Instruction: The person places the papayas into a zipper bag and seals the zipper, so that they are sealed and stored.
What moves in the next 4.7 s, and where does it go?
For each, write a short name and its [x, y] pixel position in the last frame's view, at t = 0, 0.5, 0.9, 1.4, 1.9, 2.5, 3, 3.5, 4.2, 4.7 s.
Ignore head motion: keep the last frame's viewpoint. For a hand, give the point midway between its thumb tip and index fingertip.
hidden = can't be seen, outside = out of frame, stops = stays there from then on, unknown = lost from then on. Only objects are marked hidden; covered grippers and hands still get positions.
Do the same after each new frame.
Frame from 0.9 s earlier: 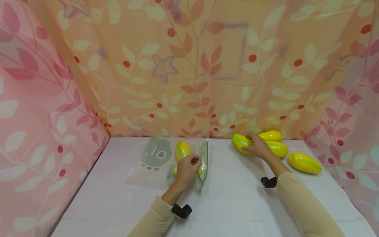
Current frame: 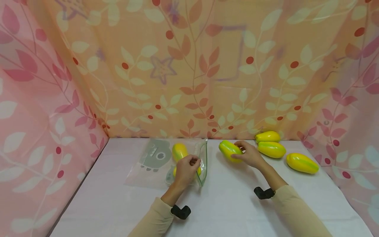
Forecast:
yellow papaya: [231, 151] [222, 153] [217, 154] [212, 155] [205, 155] [201, 156] [195, 155] stops
right hand: [232, 150] [224, 152] [219, 152] [212, 153] [206, 153] [208, 160] [204, 158] [215, 152] [234, 143] [247, 139]

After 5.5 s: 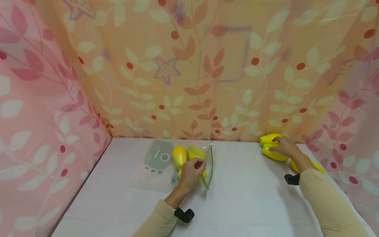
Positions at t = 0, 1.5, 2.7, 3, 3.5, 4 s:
yellow papaya: [275, 152] [273, 153] [248, 158] [242, 159] [232, 160] [221, 162]
right hand: [271, 146] [274, 152] [248, 156] [242, 157] [232, 158] [220, 161]

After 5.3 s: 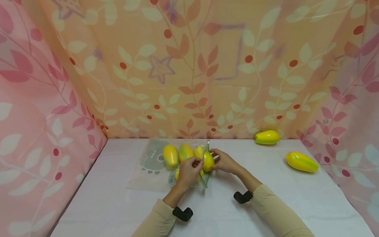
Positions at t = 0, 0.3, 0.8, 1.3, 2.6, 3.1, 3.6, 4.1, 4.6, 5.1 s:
yellow papaya: [171, 156] [169, 156] [166, 156] [162, 156] stops
yellow papaya: [187, 153] [185, 153] [182, 154] [178, 154] stops
yellow papaya: [204, 159] [202, 154] [198, 153] [196, 152] stops
right hand: [208, 161] [206, 157] [204, 158] [205, 158] [244, 134] [258, 134] [262, 136] unknown

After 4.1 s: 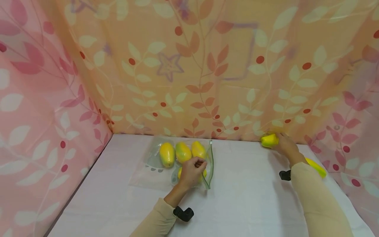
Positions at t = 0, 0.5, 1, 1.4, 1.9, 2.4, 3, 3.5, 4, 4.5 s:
yellow papaya: [273, 142] [274, 143] [274, 145] [274, 145] [273, 148] [270, 150] [263, 154] [254, 156] [240, 166] [230, 169]

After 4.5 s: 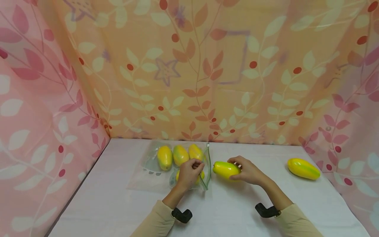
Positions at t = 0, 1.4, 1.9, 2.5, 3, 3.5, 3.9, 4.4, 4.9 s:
yellow papaya: [189, 175] [178, 173] [173, 174] [164, 173] stops
yellow papaya: [227, 170] [207, 174] [200, 173] [192, 173] stops
right hand: [227, 172] [215, 174] [211, 175] [209, 175] [227, 165] [246, 160] [265, 157] [284, 159] [291, 164]

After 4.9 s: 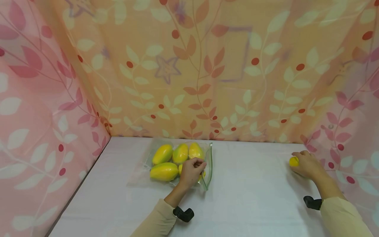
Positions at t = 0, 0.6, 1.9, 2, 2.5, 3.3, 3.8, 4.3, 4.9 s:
yellow papaya: [304, 167] [301, 167] [286, 166] [282, 165] [265, 167] [242, 163] [228, 162] [218, 164] [212, 166]
right hand: [293, 163] [296, 165] [283, 160] [280, 159] [264, 159] [244, 154] [230, 153] [219, 156] [214, 158]

